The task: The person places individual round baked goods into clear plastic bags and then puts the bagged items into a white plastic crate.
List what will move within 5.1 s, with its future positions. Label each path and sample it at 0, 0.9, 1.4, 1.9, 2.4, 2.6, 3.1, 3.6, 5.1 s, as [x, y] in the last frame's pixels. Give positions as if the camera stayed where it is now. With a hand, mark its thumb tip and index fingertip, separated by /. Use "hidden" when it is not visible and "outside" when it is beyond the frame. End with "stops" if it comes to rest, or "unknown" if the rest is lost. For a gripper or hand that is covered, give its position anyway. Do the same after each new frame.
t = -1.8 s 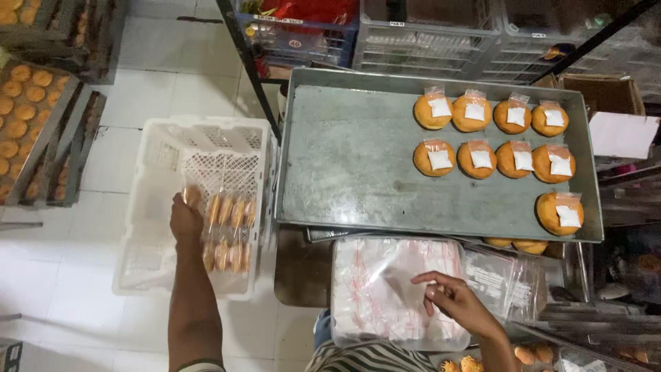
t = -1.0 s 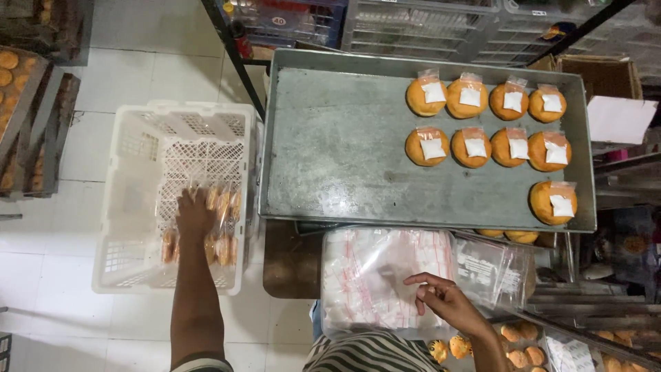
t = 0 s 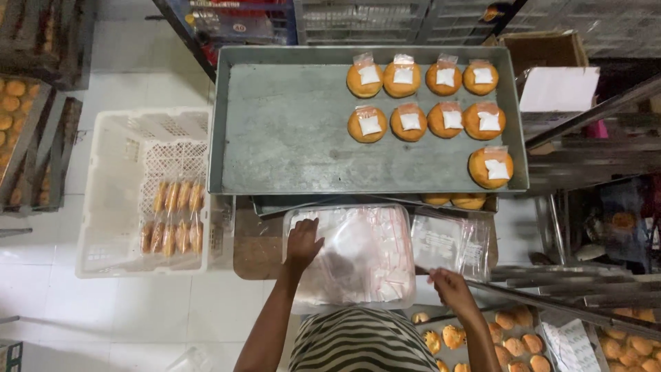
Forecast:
doughnut with sugar packet: [491, 166] [491, 166] [491, 166] [491, 166] [491, 166] [491, 166] [482, 165] [478, 163] [365, 256]
clear plastic bag: [349, 251] [358, 257] [371, 266] [368, 255] [368, 262] [366, 265] [363, 260] [361, 258] [356, 255]
left hand: [322, 240]/[317, 219] [350, 231]/[342, 234] [359, 235]/[351, 248] [355, 243]/[368, 233] [371, 251]/[369, 249] [373, 254]/[377, 256] [364, 253]/[367, 257] [351, 249]/[353, 251] [346, 243]/[349, 231]
right hand: [433, 272]/[430, 284] [436, 281]/[439, 267] [386, 260]/[386, 262] [400, 219]/[396, 217] [417, 198]/[411, 193] [483, 154]/[485, 140] [485, 156]/[491, 153] [475, 165]/[485, 151] [375, 257]/[365, 246]

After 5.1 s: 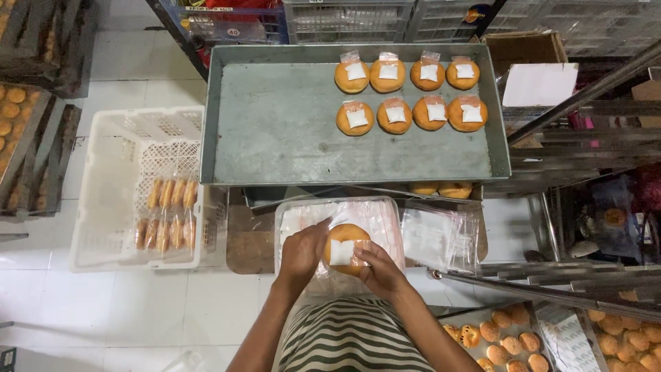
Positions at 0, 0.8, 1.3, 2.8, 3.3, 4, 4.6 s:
doughnut with sugar packet: [347, 249] [337, 241] [331, 234] [337, 232] [340, 249] [349, 239] [347, 238]
clear plastic bag: [336, 246] [337, 245] [333, 240] [336, 236] [341, 242] [346, 232] [344, 233]
left hand: [325, 234]/[328, 222] [340, 247]/[340, 225] [347, 250]/[353, 228] [325, 231]/[327, 221] [330, 238]/[344, 237] [319, 223]/[330, 203] [307, 214]/[328, 199]
right hand: [357, 249]/[348, 240] [350, 249]/[337, 237] [346, 251]/[335, 243] [352, 234]/[343, 229] [369, 243]/[365, 197] [352, 244]/[348, 227] [375, 211]/[372, 213]

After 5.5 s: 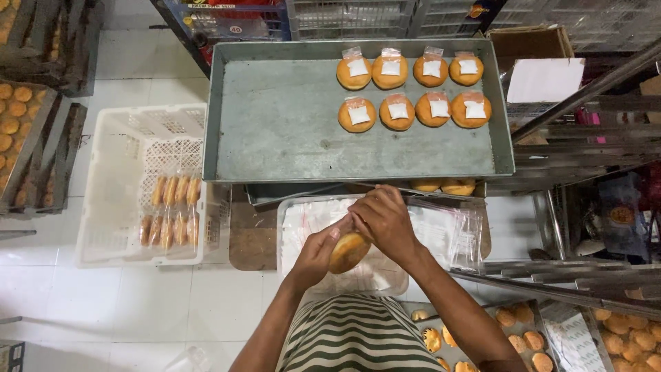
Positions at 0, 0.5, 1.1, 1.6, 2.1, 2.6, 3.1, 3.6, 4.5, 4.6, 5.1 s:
doughnut with sugar packet: [348, 251] [343, 254] [340, 247] [344, 258] [332, 257] [303, 277] [151, 226] [130, 223] [132, 226] [127, 225] [127, 225]
clear plastic bag: [348, 245] [343, 248] [340, 243] [344, 256] [330, 257] [302, 276] [150, 223] [130, 223] [132, 226] [127, 225] [127, 225]
left hand: [337, 231]/[351, 217] [312, 226]/[335, 211] [300, 217]/[324, 204] [301, 251]/[316, 240] [288, 264]/[289, 264] [307, 289]/[321, 262] [160, 246]/[145, 219] [137, 236]/[126, 219] [150, 233]/[132, 243] [148, 227]/[132, 223] [316, 223]/[310, 207]
right hand: [354, 217]/[352, 207] [419, 175]/[418, 180] [364, 224]/[348, 215] [386, 234]/[372, 224] [378, 240]/[383, 250] [340, 251]/[346, 258] [346, 240]/[333, 245] [359, 244]/[349, 246] [367, 253]/[355, 251] [368, 251]/[360, 255] [390, 245]/[384, 262]

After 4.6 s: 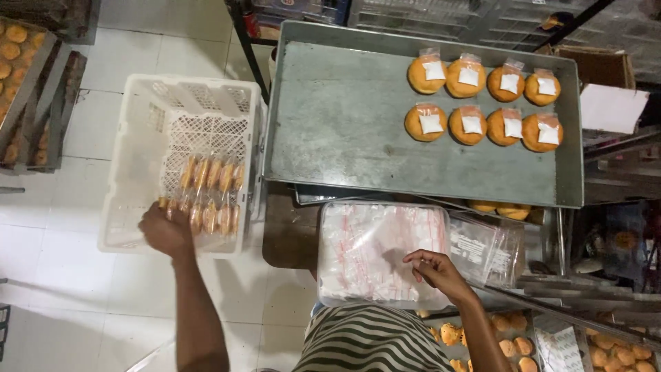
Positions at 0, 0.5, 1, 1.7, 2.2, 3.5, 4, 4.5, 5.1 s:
doughnut with sugar packet: [426, 122] [426, 122] [426, 122] [426, 122] [426, 122] [415, 115] [407, 113] [416, 124] [436, 170]
clear plastic bag: hidden [379, 243] [374, 239] [399, 256] [393, 259] [377, 248] [371, 247] [373, 245] [373, 257]
left hand: [176, 210]/[158, 205] [360, 225]/[355, 207] [361, 216]/[357, 216] [403, 236]/[399, 239] [389, 242]/[398, 244] [368, 245]/[375, 247] [362, 250]/[365, 257] [360, 243]/[360, 258] [357, 245]/[354, 240]
right hand: [414, 262]/[404, 264] [438, 258]/[427, 272] [456, 262]/[436, 273] [425, 253]/[431, 229] [416, 234]/[423, 221] [416, 100]/[423, 94] [401, 101]/[411, 91] [411, 120]/[415, 111] [441, 165]/[434, 157]

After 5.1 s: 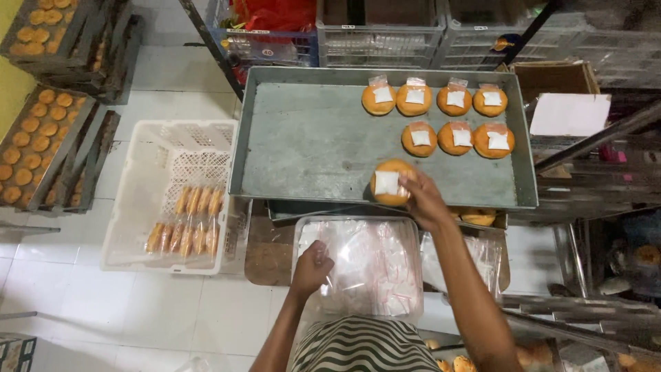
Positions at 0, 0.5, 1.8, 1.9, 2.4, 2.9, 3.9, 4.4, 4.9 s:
doughnut with sugar packet: [393, 183] [361, 264] [358, 265] [361, 263] [358, 263] [353, 259] [368, 261] [366, 260] [407, 249]
clear plastic bag: [346, 271] [343, 267] [352, 267] [355, 266] [355, 264] [352, 260] [365, 256] [364, 255] [404, 249]
left hand: [330, 259]/[328, 255] [338, 253]/[328, 238] [349, 262]/[350, 248] [352, 264]/[352, 252] [357, 269]/[358, 252] [362, 279]/[365, 272] [368, 276]/[371, 259] [373, 283]/[375, 270] [358, 279]/[350, 281]
right hand: [401, 179]/[397, 173] [372, 256]/[368, 251] [358, 265]/[351, 256] [361, 265]/[351, 259] [360, 269]/[349, 269] [363, 275]/[357, 267] [370, 265]/[375, 252] [374, 267]/[370, 266] [416, 254]/[414, 248]

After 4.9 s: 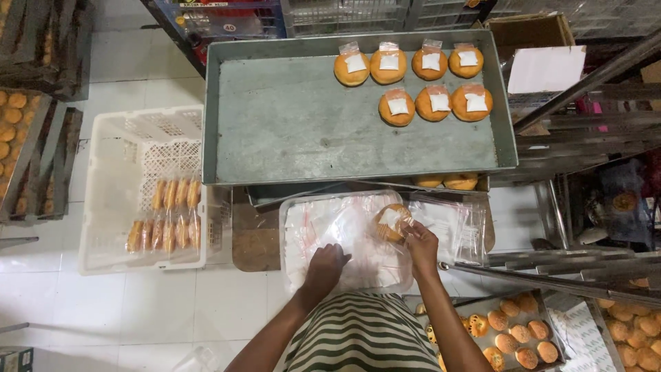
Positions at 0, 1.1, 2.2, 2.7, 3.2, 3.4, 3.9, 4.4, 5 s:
doughnut with sugar packet: [393, 222] [359, 231] [350, 231] [351, 235] [353, 235] [353, 244] [349, 251] [348, 254] [340, 249]
clear plastic bag: [391, 223] [359, 231] [350, 219] [354, 227] [353, 225] [353, 236] [349, 242] [348, 248] [340, 243]
left hand: [348, 257]/[340, 260] [358, 243]/[355, 219] [333, 214]/[330, 198] [319, 214]/[338, 196] [318, 211]/[340, 191] [329, 219]/[348, 197] [334, 233]/[352, 217] [311, 228]/[338, 209] [292, 218]/[320, 198]
right hand: [404, 226]/[401, 221] [363, 238]/[367, 221] [380, 215]/[376, 214] [394, 209]/[389, 211] [380, 205]/[381, 197] [357, 210]/[355, 196] [358, 206]/[360, 201] [442, 161]/[438, 166] [365, 224]/[349, 215]

